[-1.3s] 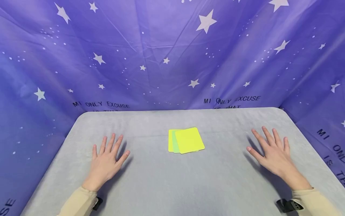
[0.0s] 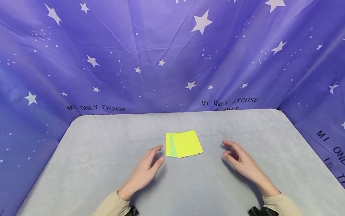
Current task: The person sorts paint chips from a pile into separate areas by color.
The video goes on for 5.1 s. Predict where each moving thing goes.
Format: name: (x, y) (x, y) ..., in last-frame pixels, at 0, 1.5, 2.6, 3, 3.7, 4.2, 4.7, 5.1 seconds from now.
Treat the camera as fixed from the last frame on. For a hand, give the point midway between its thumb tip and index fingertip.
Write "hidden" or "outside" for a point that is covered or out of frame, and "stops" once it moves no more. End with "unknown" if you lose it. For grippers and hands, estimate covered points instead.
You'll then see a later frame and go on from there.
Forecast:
yellow paint chip: (188, 144) (189, 143) (208, 151) (221, 149) (228, 149) stops
left hand: (166, 152) (177, 151) (200, 157) (212, 151) (220, 153) (221, 153) (218, 155) (207, 157)
right hand: (226, 149) (205, 148) (221, 154) (235, 151) (242, 151) (242, 152) (241, 151) (239, 149)

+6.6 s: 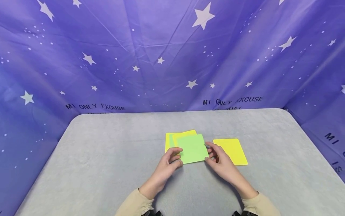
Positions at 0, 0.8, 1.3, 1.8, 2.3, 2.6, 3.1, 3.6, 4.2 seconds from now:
green paint chip: (193, 149) (190, 153) (180, 153) (170, 153) (159, 151) (151, 150) (141, 150) (138, 150) (137, 150)
left hand: (185, 158) (181, 157) (170, 154) (159, 156) (148, 153) (142, 153) (131, 153) stops
right hand: (208, 152) (204, 155) (195, 154) (185, 154) (171, 152) (164, 152) (153, 152) (149, 152) (154, 152)

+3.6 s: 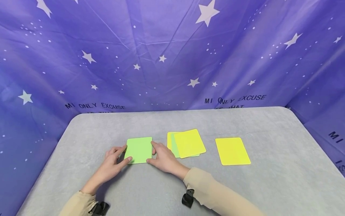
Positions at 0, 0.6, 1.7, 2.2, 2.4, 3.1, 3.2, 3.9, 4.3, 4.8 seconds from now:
yellow paint chip: (190, 143) (190, 143) (190, 143) (194, 144) (192, 146) (190, 151) (191, 152) (190, 158) (191, 158) (198, 154)
left hand: (130, 153) (132, 151) (172, 154) (182, 157) (181, 156) (180, 152) (180, 153) (181, 156) (181, 153) (187, 150)
right hand: (151, 152) (156, 152) (196, 143) (205, 145) (204, 146) (203, 148) (203, 149) (206, 151) (207, 151) (211, 152)

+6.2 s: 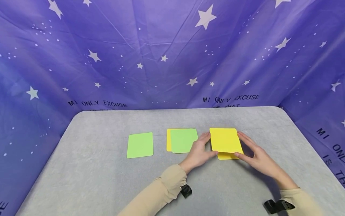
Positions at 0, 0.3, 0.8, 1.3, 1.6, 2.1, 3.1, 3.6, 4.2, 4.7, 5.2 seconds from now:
green paint chip: (184, 141) (184, 141) (184, 141) (184, 141) (184, 141) (184, 141) (183, 140) (186, 139) (179, 140) (173, 140) (162, 142)
left hand: (217, 143) (219, 145) (219, 148) (205, 149) (191, 146) (172, 142) (176, 146) (176, 145) (171, 144) (164, 143) (153, 144)
right hand: (239, 144) (240, 148) (240, 149) (236, 145) (224, 143) (203, 144) (198, 143) (199, 141) (193, 142) (186, 141) (174, 142)

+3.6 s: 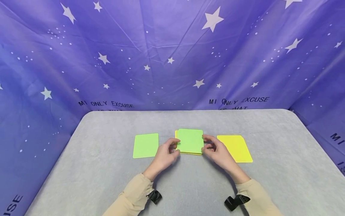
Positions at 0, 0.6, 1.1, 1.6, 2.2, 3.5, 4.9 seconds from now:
green paint chip: (190, 141) (184, 142) (178, 142) (167, 143) (153, 144) (148, 146) (147, 146)
left hand: (182, 147) (176, 145) (169, 144) (158, 145) (144, 146) (139, 148) (171, 149)
right hand: (205, 143) (199, 144) (192, 143) (180, 144) (165, 144) (158, 146) (187, 149)

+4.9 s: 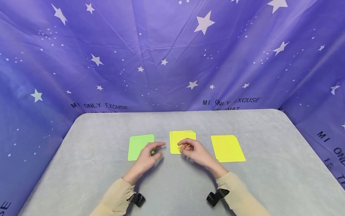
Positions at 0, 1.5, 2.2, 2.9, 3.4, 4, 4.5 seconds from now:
yellow paint chip: (183, 137) (189, 142) (189, 143) (188, 146) (197, 146) (209, 148) (221, 143)
left hand: (166, 150) (179, 151) (180, 146) (180, 147) (189, 148) (201, 148) (212, 145)
right hand: (182, 149) (201, 142) (201, 142) (198, 145) (207, 145) (219, 146) (231, 143)

